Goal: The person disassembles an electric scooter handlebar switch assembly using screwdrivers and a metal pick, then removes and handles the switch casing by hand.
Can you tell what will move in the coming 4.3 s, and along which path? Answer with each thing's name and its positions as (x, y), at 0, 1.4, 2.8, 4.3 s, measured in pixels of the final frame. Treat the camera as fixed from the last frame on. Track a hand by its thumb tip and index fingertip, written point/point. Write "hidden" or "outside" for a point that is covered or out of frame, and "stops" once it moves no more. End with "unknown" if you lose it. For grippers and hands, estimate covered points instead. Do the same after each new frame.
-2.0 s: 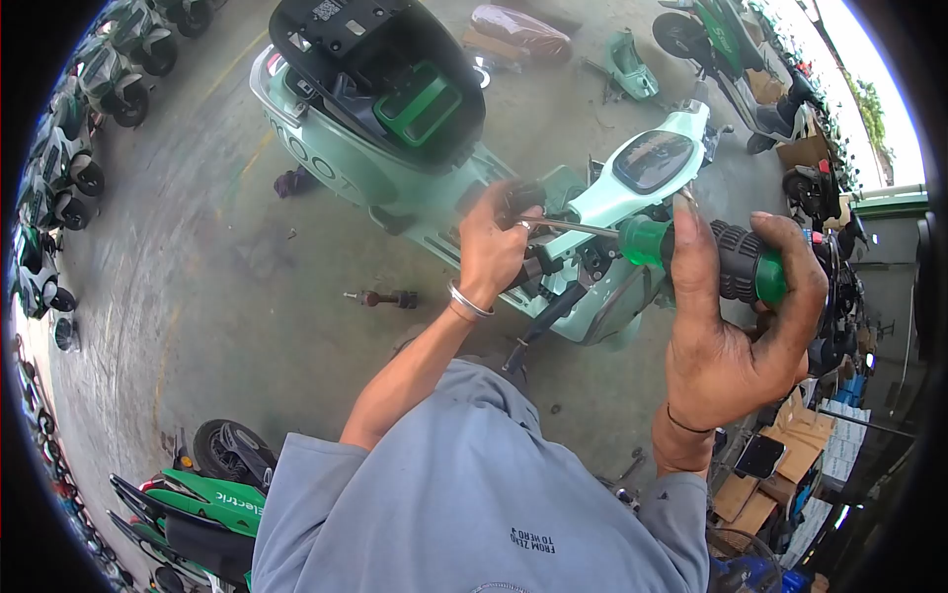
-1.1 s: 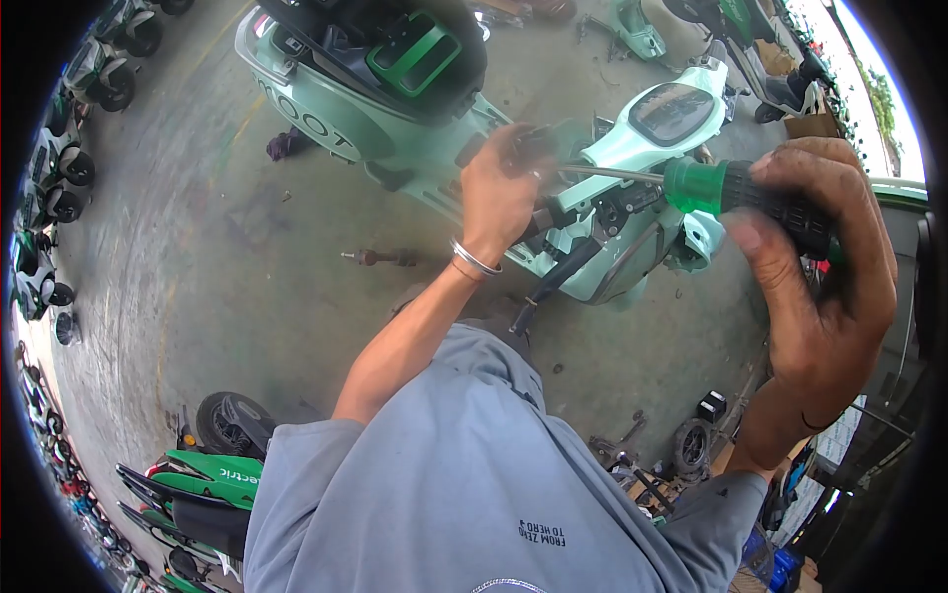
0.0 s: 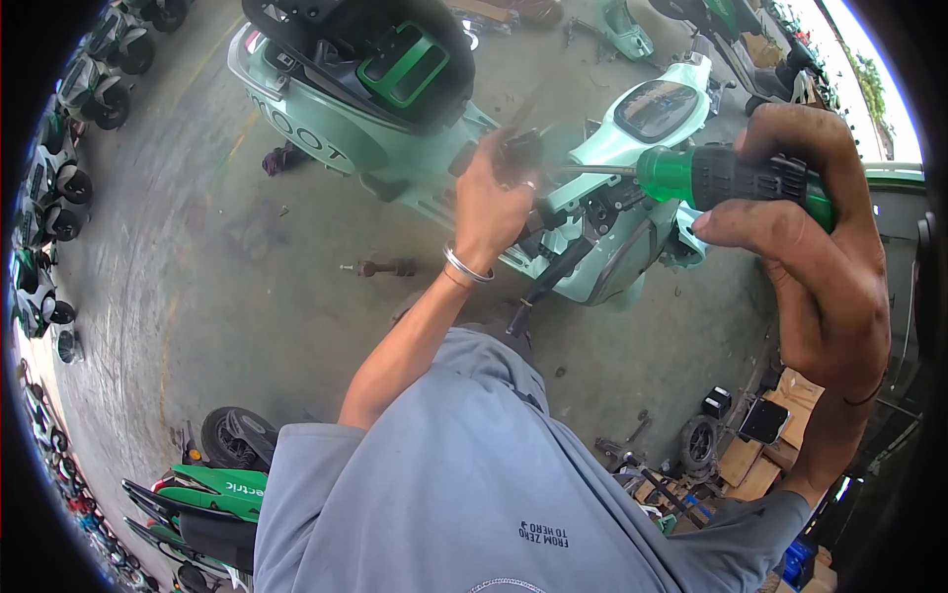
green and black screwdriver: (674, 175) (679, 155) hidden hidden
left hand: (527, 175)/(514, 136) (519, 182)/(501, 160) (523, 186)/(512, 161) (516, 189)/(510, 172)
right hand: (738, 233)/(719, 171) (725, 190)/(709, 145) unknown

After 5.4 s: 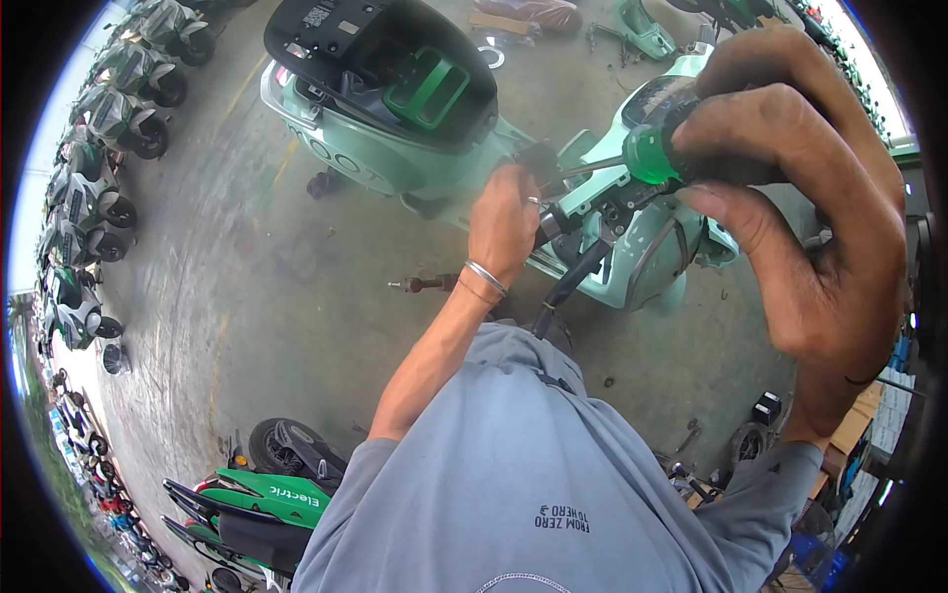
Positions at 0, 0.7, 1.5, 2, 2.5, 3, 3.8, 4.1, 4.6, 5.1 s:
green and black screwdriver: (646, 154) (665, 199) (640, 177) (623, 163) (640, 168) (671, 182) (671, 218) (696, 182) (698, 192) (682, 183)
gray and black switch casing: (536, 166) (541, 170) (541, 172) (543, 174) (545, 170) (546, 167) (550, 152) stops
left hand: (534, 183)/(525, 178) (532, 174)/(516, 177) (488, 176)/(495, 173) (503, 145)/(562, 164) (499, 130)/(566, 150) (498, 128)/(567, 150) (531, 105)/(562, 147) (527, 111)/(570, 153) (525, 108)/(566, 152) (523, 112)/(561, 144)
right hand: (713, 203)/(704, 167) (712, 230)/(718, 192) (694, 196)/(688, 155) (678, 179)/(668, 131) (695, 191)/(690, 138) (723, 197)/(734, 157) (717, 276)/(721, 220) (748, 181)/(757, 145) (748, 216)/(748, 170) (744, 229)/(730, 159)

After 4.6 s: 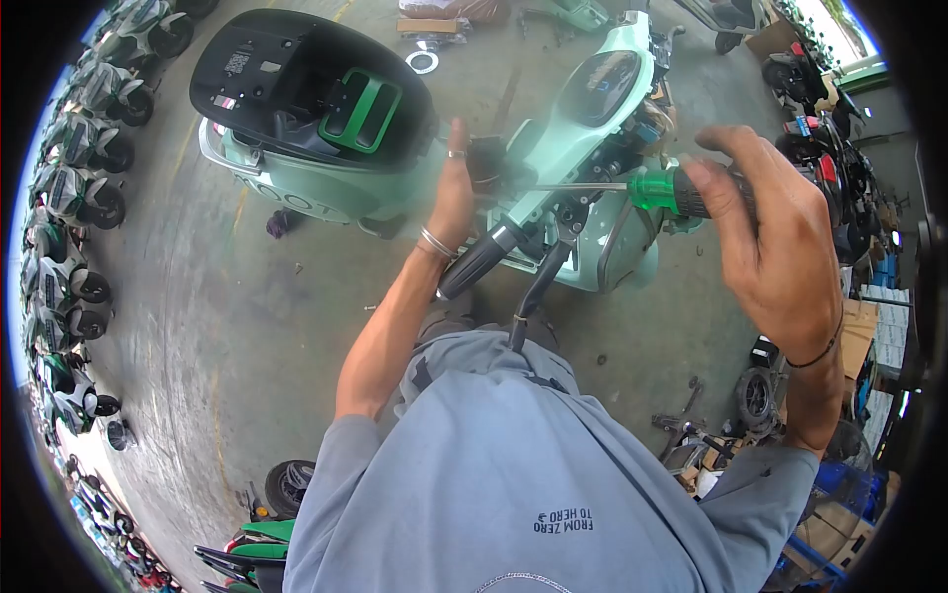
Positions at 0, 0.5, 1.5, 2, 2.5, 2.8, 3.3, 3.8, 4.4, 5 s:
green and black screwdriver: (646, 190) (625, 187) (622, 175) (669, 174) (639, 184) (633, 166) (660, 155) (657, 146) (663, 155) (627, 126)
gray and black switch casing: (489, 166) (489, 164) (490, 167) (494, 163) (498, 170) (502, 169) (509, 173) (510, 172) (504, 164) (503, 166)
left hand: (453, 122)/(506, 156) (453, 126)/(500, 148) (449, 125)/(501, 150) (459, 117)/(511, 153) (451, 131)/(502, 153) (446, 135)/(504, 145) (452, 141)/(485, 155) (453, 141)/(485, 148) (449, 137)/(503, 150) (438, 136)/(501, 156)
right hand: (705, 205)/(699, 157) (702, 224)/(676, 152) (701, 184)/(679, 122) (722, 202)/(677, 144) (668, 212)/(662, 194) (632, 168)/(628, 157) (594, 183)/(590, 172) (565, 184)/(556, 164) (519, 194)/(529, 191) (494, 193)/(501, 175)

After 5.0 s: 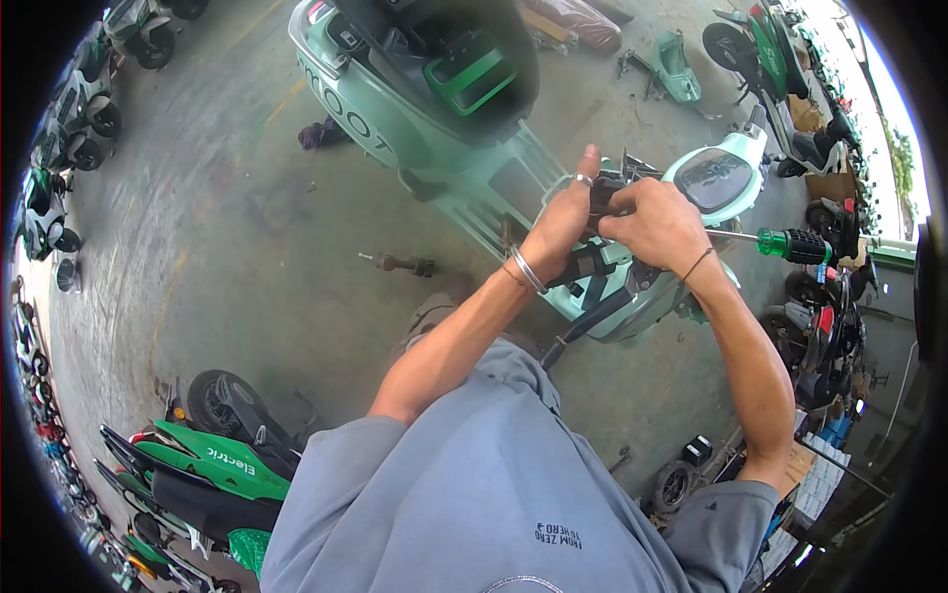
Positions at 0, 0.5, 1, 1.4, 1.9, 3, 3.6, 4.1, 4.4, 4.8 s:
green and black screwdriver: (741, 237) (743, 235) (743, 235) (739, 235) (737, 232) (734, 265) (679, 320) (533, 296) (499, 259) (494, 225)
gray and black switch casing: (603, 200) (603, 197) (603, 199) (600, 199) (598, 194) (582, 206) (585, 218) stops
left hand: (586, 149)/(620, 197) (591, 148)/(625, 193) (585, 148)/(619, 195) (587, 149)/(620, 195) (587, 150)/(622, 193) (558, 199)/(587, 225) (468, 223)/(473, 226) (469, 205)/(477, 215) (478, 194)/(481, 210) (472, 218)/(465, 229)
right hand: (609, 229)/(614, 213) (605, 227)/(616, 215) (606, 224)/(621, 226) (606, 229)/(618, 225) (603, 226)/(621, 226) (594, 241)/(594, 242) (698, 372)/(690, 375) (549, 350)/(546, 349) (519, 292)/(515, 294) (526, 256)/(518, 256)

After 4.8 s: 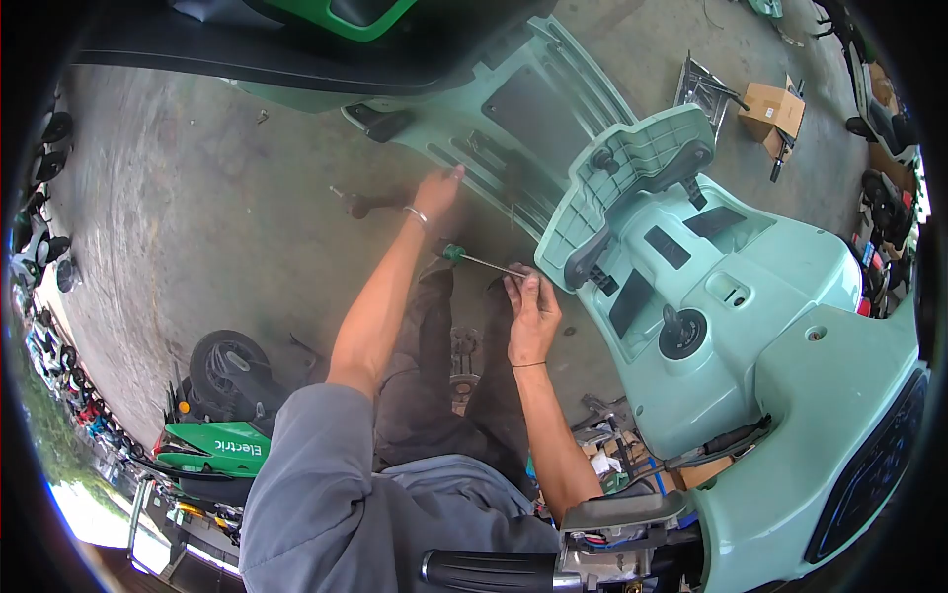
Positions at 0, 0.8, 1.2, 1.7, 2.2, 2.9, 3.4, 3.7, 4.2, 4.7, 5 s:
green and black screwdriver: (468, 258) (482, 171) (482, 171) (482, 171) (482, 171) (482, 171) hidden hidden hidden hidden hidden
small dark-handled flat screwdriver: (511, 199) (511, 199) (511, 199) (511, 199) (521, 186) (514, 242) (550, 373) (564, 435) (617, 535) outside outside
gray and black switch casing: (622, 531) (622, 531) (622, 531) (622, 531) (622, 531) (622, 531) (622, 531) (622, 531) (672, 573) (655, 590) (671, 558)
left hand: (457, 165)/(450, 174) (437, 123)/(405, 126) (444, 128)/(413, 129) (478, 164)/(447, 160) (526, 179)/(502, 164) (495, 226)/(505, 228) (466, 396)/(467, 366) (563, 504)/(624, 370) unknown
right hand: (533, 277)/(521, 267) (506, 324)/(511, 315) (494, 335)/(498, 330) (483, 329)/(486, 324) (489, 332)/(492, 327) (485, 350)/(486, 345) (500, 368)/(501, 358) (544, 411)/(565, 378) (602, 505)/(619, 468) (626, 590)/(638, 551) outside/(642, 585)

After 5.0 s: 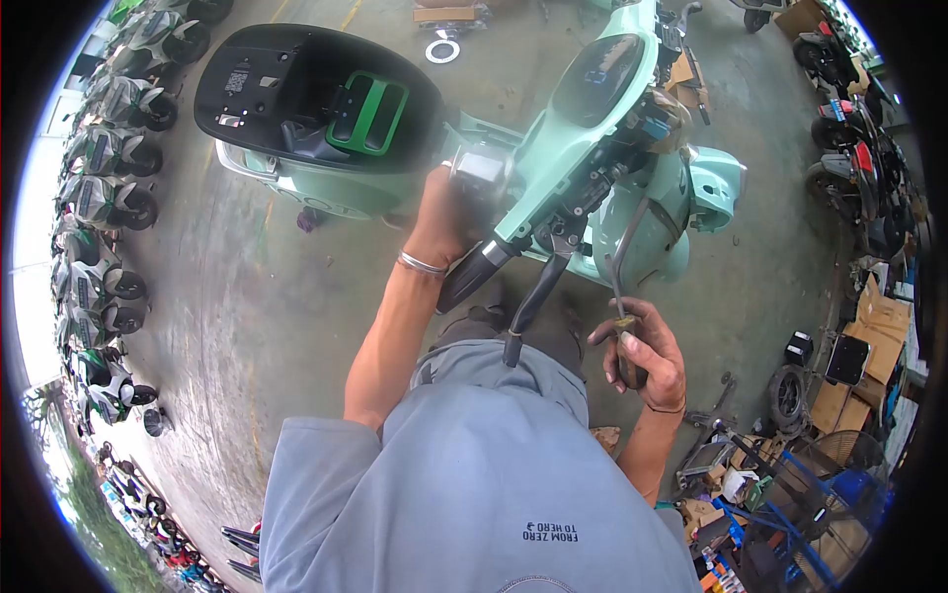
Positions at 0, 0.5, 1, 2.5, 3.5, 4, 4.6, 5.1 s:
small dark-handled flat screwdriver: (625, 326) (541, 294) (519, 269) (496, 239) (503, 253) (484, 249) (461, 252) (462, 257)
left hand: (476, 155)/(504, 163) (482, 162)/(503, 160) (453, 141)/(498, 158) (461, 145)/(495, 160) (443, 136)/(486, 141) (447, 146)/(478, 142) (456, 157)/(476, 143) (453, 157)/(477, 147)
right hand: (631, 338)/(614, 303) (561, 308)/(546, 286) (541, 283)/(539, 261) (522, 266)/(523, 242) (525, 274)/(526, 245) (504, 276)/(506, 244) (503, 272)/(502, 241) (511, 273)/(504, 245)

